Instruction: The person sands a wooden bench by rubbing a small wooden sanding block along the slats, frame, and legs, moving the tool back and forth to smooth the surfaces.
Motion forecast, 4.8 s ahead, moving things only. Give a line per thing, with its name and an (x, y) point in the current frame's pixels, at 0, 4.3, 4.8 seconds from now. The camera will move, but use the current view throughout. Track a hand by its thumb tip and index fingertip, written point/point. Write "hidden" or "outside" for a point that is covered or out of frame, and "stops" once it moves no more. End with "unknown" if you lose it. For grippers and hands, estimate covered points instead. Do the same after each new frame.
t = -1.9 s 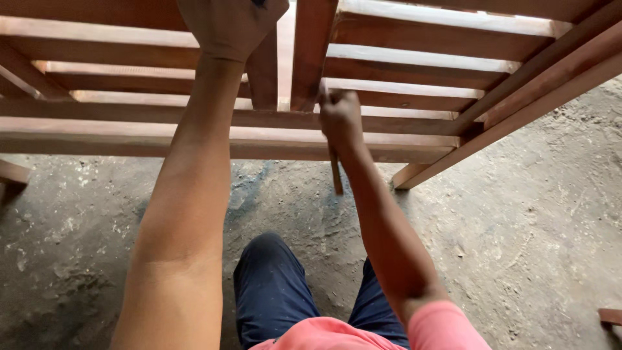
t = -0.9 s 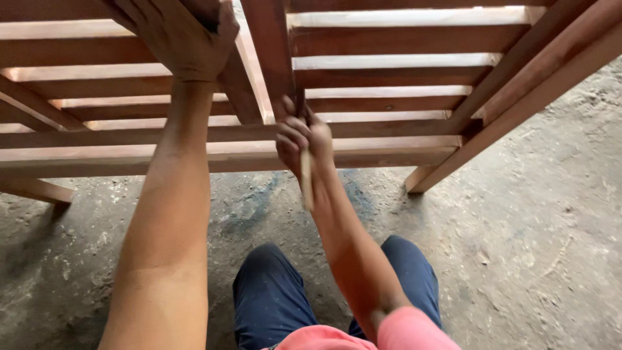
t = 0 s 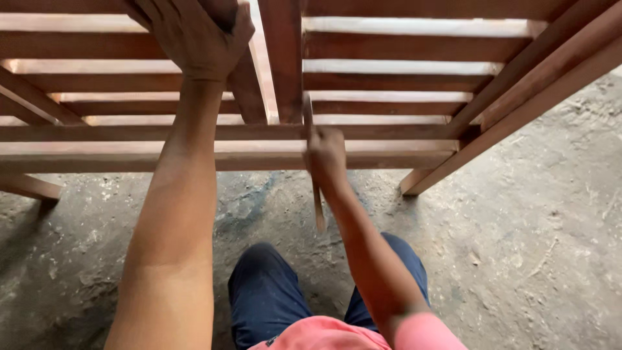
thin wooden sanding stick: (314, 163) (290, 172) (318, 163)
left hand: (243, 10)/outside (218, 13)/outside unknown
right hand: (311, 134)/(303, 143) (295, 140)/(279, 150) (320, 170)/(323, 164)

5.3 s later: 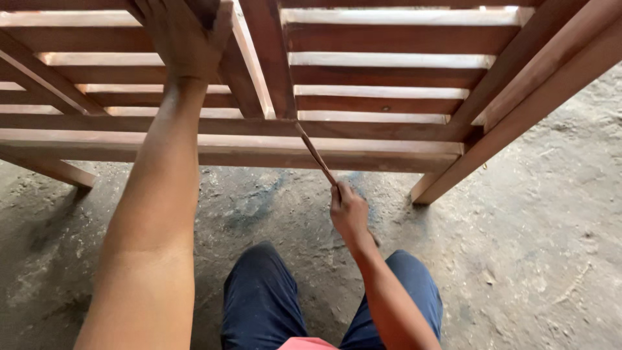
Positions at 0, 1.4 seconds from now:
thin wooden sanding stick: (335, 185) outside
left hand: (224, 10)/outside outside
right hand: (334, 187)/(334, 185) outside

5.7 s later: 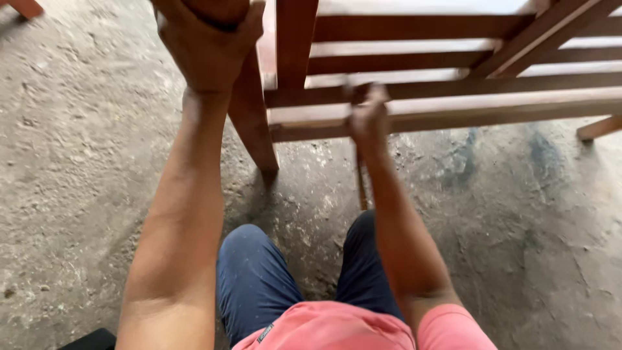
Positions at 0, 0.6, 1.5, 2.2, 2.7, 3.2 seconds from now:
thin wooden sanding stick: (357, 146) (327, 166) (338, 163) (320, 129) (339, 141) (336, 123)
right hand: (346, 109)/(346, 114) (321, 125)/(317, 122) (334, 126)/(327, 132) (319, 77)/(314, 82) (331, 92)/(330, 77) (328, 81)/(328, 69)

